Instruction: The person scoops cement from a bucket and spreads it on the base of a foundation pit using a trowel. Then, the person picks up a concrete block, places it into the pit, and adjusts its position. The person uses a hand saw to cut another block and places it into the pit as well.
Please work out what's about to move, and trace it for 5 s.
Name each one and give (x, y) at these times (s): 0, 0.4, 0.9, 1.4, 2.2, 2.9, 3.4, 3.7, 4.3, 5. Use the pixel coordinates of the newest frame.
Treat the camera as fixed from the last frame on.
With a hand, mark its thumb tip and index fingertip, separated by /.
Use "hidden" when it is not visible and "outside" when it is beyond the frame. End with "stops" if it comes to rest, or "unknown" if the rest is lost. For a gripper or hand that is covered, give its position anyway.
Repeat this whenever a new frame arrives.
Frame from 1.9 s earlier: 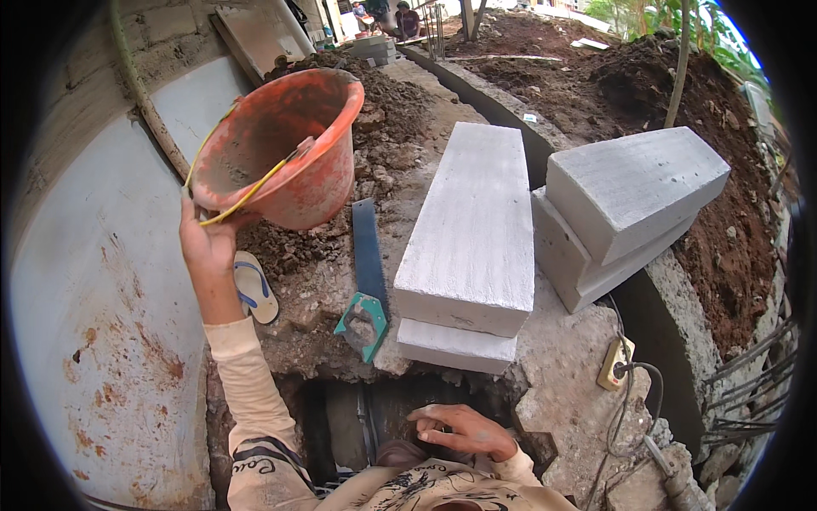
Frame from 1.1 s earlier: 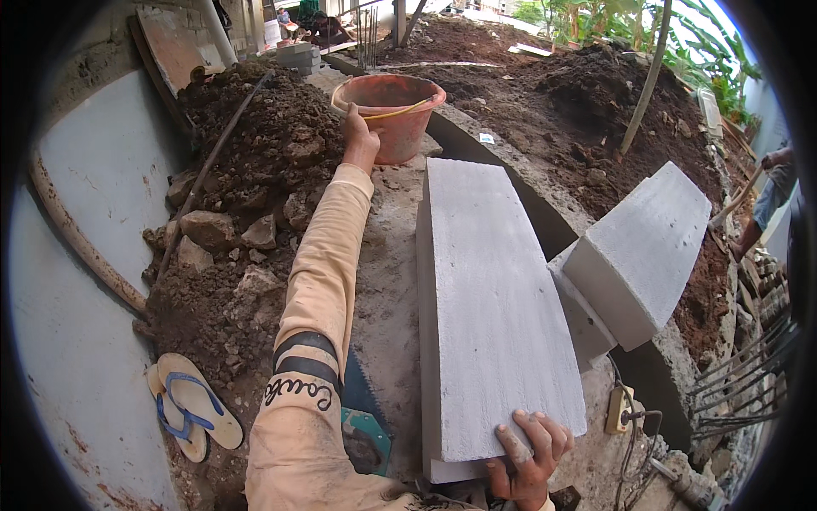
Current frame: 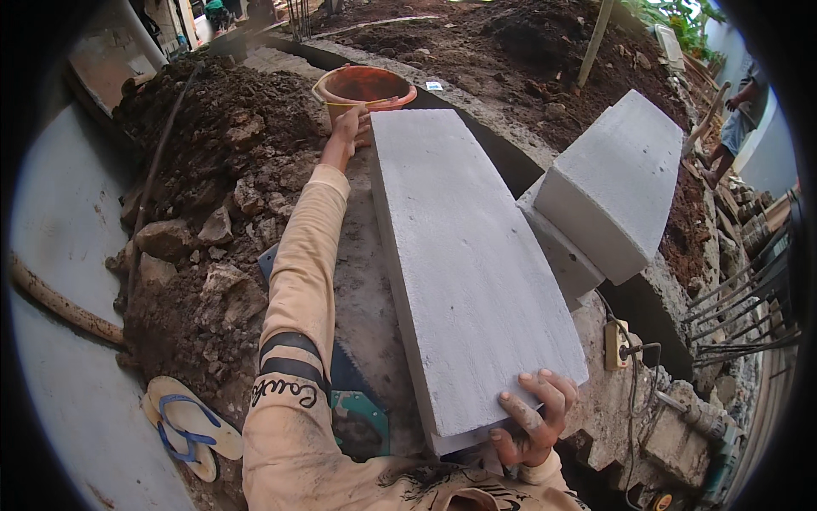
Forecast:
light grey concrete block: (470, 262) (470, 275) (466, 275) (451, 268) (453, 272) outside outside outside (470, 510) (425, 464)
left hand: (360, 105)/(365, 109) (378, 110)/(386, 113) (307, 153)/(298, 160) (269, 162)/(282, 175) (269, 161)/(288, 161) outside outside outside outside outside
right hand: (495, 433)/(511, 399) (564, 376)/(594, 336) (619, 327)/(626, 301) (623, 314)/(613, 294) (611, 331)/(596, 303) (696, 320)/(694, 276) (634, 441)/(626, 373) (510, 496)/(504, 449) (477, 442)/(476, 441) (413, 373)/(413, 373)

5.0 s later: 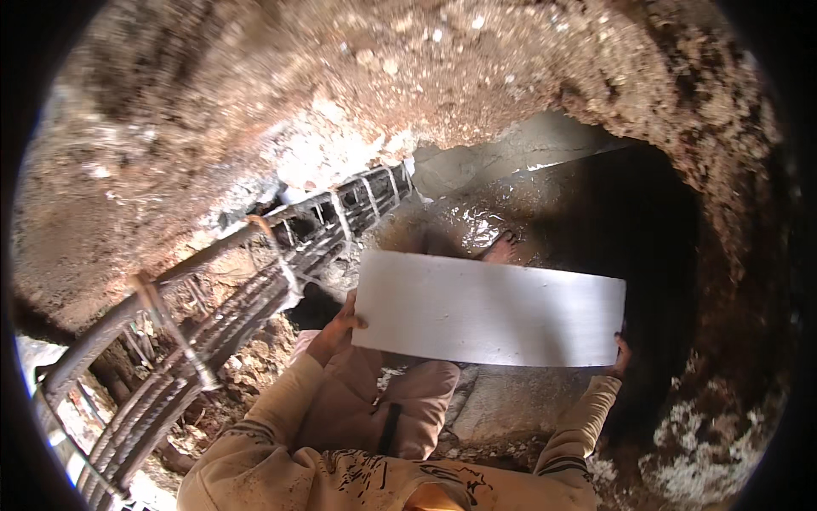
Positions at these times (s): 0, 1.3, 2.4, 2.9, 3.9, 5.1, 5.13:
light grey concrete block: (490, 310) (510, 156) (506, 151) (501, 148) (496, 145) (487, 156) (485, 154)
left hand: (361, 322)/(366, 287) (425, 180)/(416, 172) (410, 173)/(420, 172) (404, 176)/(414, 174) (399, 175)/(411, 172) (467, 143)/(459, 110) (464, 142)/(457, 111)
right hand: (616, 337)/(612, 329) (629, 118)/(621, 106) (602, 160)/(617, 164) (592, 158)/(597, 163) (603, 125)/(628, 127) (571, 153)/(602, 158) (568, 154)/(599, 159)

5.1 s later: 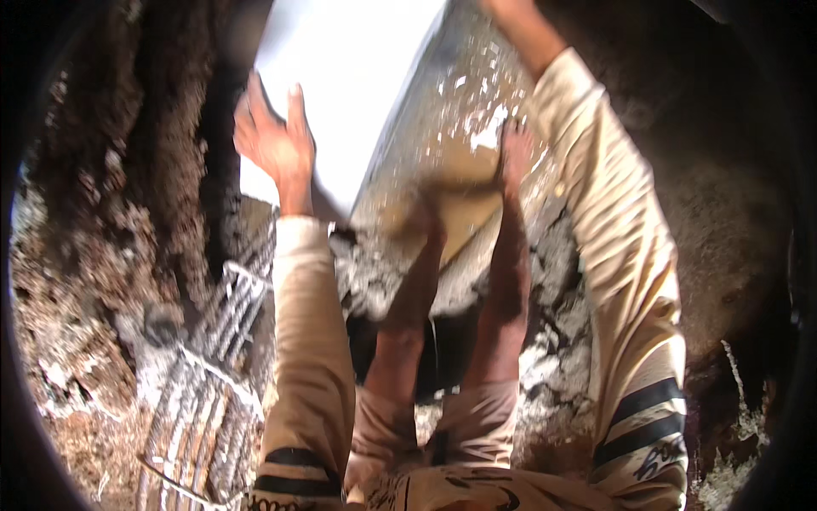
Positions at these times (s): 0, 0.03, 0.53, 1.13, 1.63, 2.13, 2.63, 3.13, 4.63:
light grey concrete block: (342, 70) (338, 71) (362, 11) (355, 18) (355, 16) (349, 33) (343, 41) hidden (349, 31)
metal-handled claw hammer: (584, 223) (584, 223) (584, 223) (584, 223) (584, 223) (584, 223) (586, 198) (626, 163) outside
left hand: (301, 87)/(253, 72) (299, 90)/(252, 75) (299, 90)/(254, 79) (307, 86)/(261, 74) (336, 89)/(294, 62) outside outside unknown
right hand: outside outside outside outside (502, 273)/(516, 248) (577, 235)/(586, 236) (579, 229)/(580, 227) (603, 216)/(597, 211) (517, 69)/(520, 34)

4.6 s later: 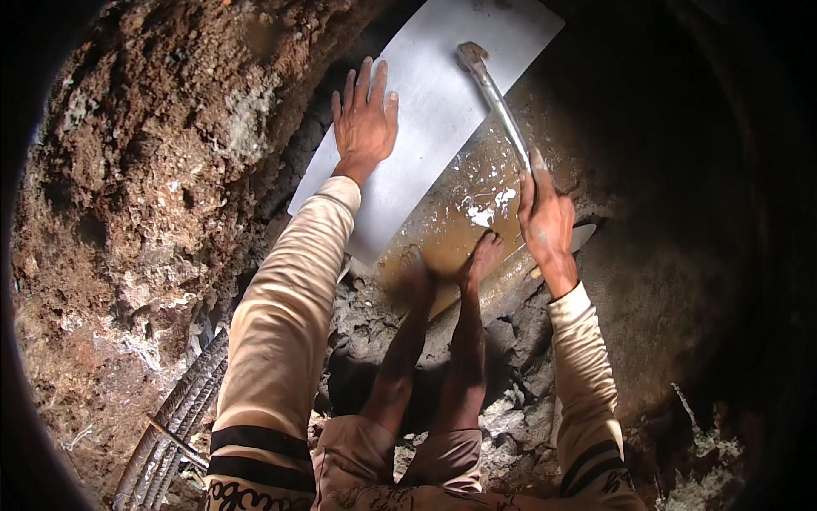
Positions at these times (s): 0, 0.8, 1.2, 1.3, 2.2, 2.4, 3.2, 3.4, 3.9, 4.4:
light grey concrete block: (415, 112) (419, 115) hidden hidden hidden (417, 136) (400, 136) (399, 142) (399, 137) (387, 131)
metal-handled claw hammer: (503, 112) (488, 137) (556, 62) (543, 58) (530, 101) (525, 115) (480, 144) (478, 151) (489, 118) (454, 125)
right hand: (531, 178)/(538, 151) (521, 194)/(525, 168) (564, 96)/(576, 70) (559, 89)/(567, 63) (540, 141)/(549, 117) (535, 154)/(543, 128) (519, 193)/(527, 165) (520, 196)/(529, 170) (522, 184)/(531, 152) (507, 166)/(511, 138)

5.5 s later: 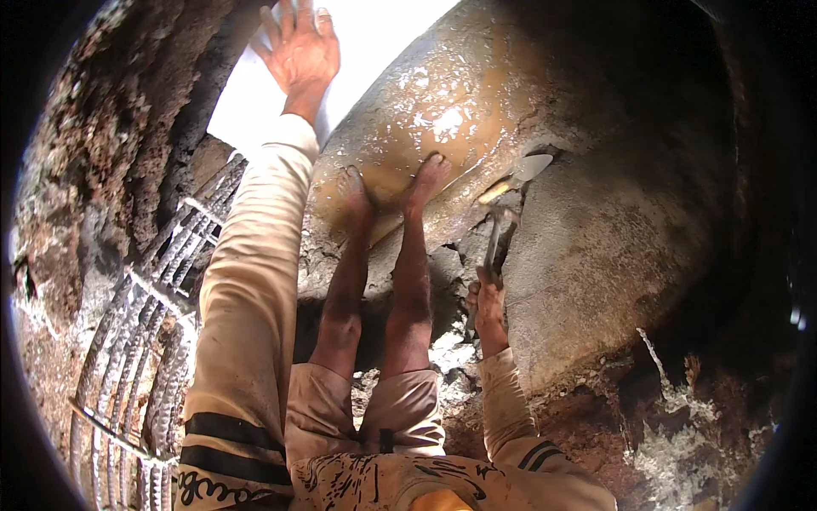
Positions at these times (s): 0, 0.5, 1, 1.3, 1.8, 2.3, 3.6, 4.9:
light grey concrete block: (329, 45) (311, 34) (391, 68) stops
metal-handled claw hammer: (494, 249) (481, 253) (472, 272) (469, 299) (481, 353) (522, 404) hidden hidden
left hand: (328, 19)/outside (362, 48)/(329, 21) (422, 220)/(405, 197) (386, 295)/(376, 271) (350, 336)/(346, 307) (359, 330)/(354, 290) (400, 211)/(397, 183) unknown
right hand: (482, 266)/(480, 273) (472, 286)/(472, 285) (468, 307)/(461, 296) (455, 327)/(452, 319) (462, 370)/(459, 351) (488, 391)/(482, 388) unknown

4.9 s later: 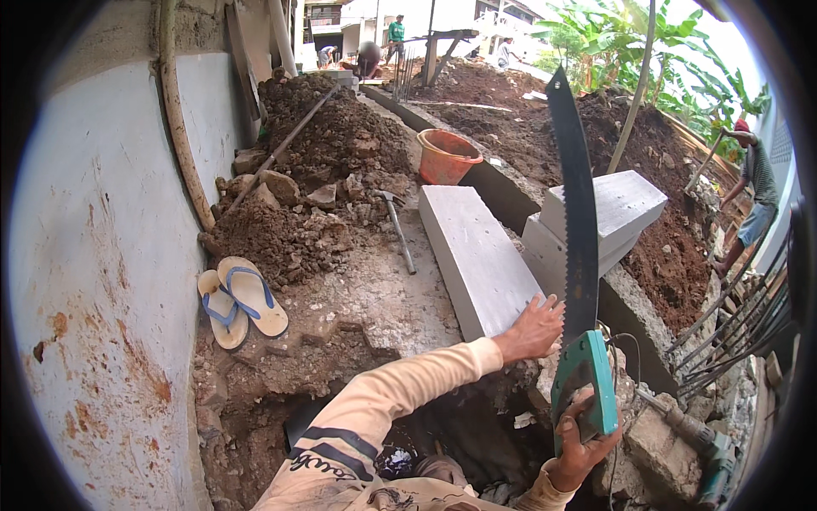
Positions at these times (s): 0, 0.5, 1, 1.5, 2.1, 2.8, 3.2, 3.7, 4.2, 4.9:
light grey concrete block: (479, 262) (473, 259) (446, 267) (444, 261) (436, 267) (430, 259) (435, 251) (437, 249) (436, 247) (434, 255)
hand saw with teal handle: (581, 268) (590, 299) (551, 279) (527, 274) (489, 228) (477, 230) (483, 225) stops
left hand: (546, 344)/(547, 328) (513, 355)/(533, 334) (427, 332)/(439, 316) (414, 319)/(427, 283) (483, 262)/(456, 244) (483, 260)/(454, 241) (490, 255)/(455, 237) (491, 253)/(454, 233) (491, 252)/(455, 234) (473, 273)/(460, 239)
right hand: (556, 424)/(606, 397) (577, 412)/(617, 385) (577, 366)/(584, 350) (572, 326)/(567, 316) (543, 252)/(526, 261) (536, 252)/(519, 257) (543, 245)/(521, 249) (546, 245)/(522, 249) (546, 245)/(521, 252) (545, 254)/(524, 264)

